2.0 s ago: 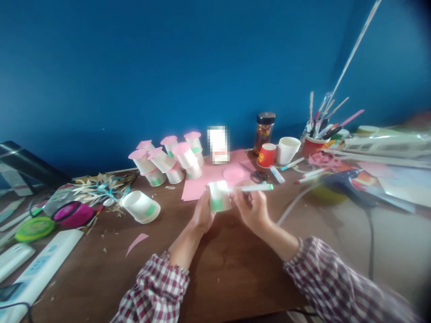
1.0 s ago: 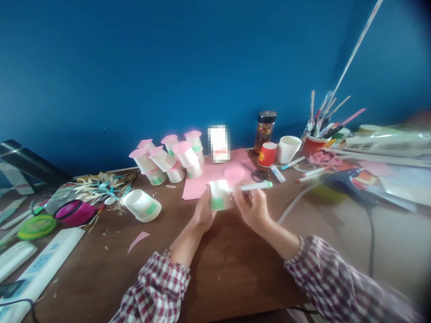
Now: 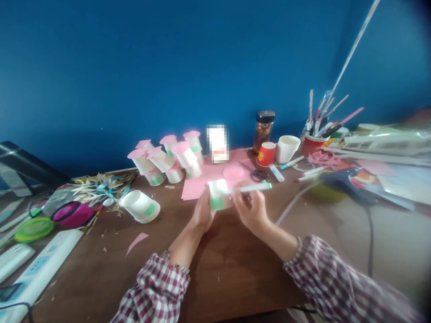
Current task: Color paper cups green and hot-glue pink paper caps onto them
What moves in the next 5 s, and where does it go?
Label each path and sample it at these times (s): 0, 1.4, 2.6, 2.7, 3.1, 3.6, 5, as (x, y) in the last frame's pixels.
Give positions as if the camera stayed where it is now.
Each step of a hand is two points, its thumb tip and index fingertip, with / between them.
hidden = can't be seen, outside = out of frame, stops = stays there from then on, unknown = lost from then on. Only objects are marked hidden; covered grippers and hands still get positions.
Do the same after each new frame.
left hand: (207, 183)/(221, 181) (206, 184)/(222, 184) (213, 188)/(223, 185) (214, 188)/(223, 185) (217, 190)/(222, 183) stops
right hand: (234, 191)/(233, 195) (241, 183)/(241, 187) (237, 187)/(234, 187) stops

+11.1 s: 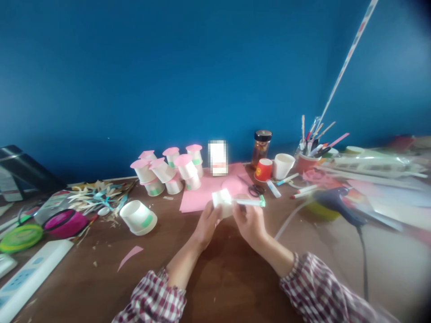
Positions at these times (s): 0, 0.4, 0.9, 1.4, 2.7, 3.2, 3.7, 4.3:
green marker with white barrel: (249, 202) (251, 200) (250, 201) (249, 201) (249, 200) (255, 198) (251, 201) (259, 199)

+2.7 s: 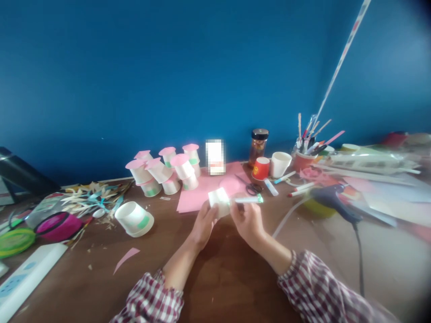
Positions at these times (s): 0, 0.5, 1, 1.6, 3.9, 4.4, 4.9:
white paper cup with green coloring: (220, 202) (220, 202) (220, 203) (221, 202) hidden hidden (211, 202)
green marker with white barrel: (246, 199) (252, 197) (248, 200) (256, 197) hidden hidden (232, 214)

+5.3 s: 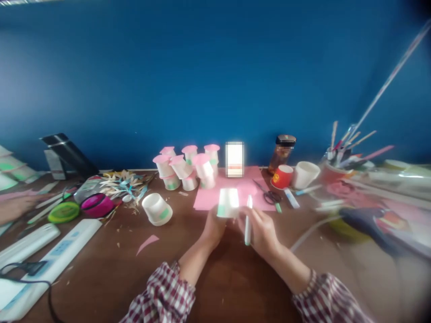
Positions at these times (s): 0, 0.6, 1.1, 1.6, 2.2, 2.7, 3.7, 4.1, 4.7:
green marker with white barrel: (249, 221) (248, 221) (260, 219) (271, 213) (263, 226) (259, 226) stops
right hand: (242, 217)/(238, 210) (241, 219)/(236, 212) (250, 210)/(247, 199) (259, 206)/(254, 207) (245, 223)/(244, 219) (242, 224)/(241, 221) stops

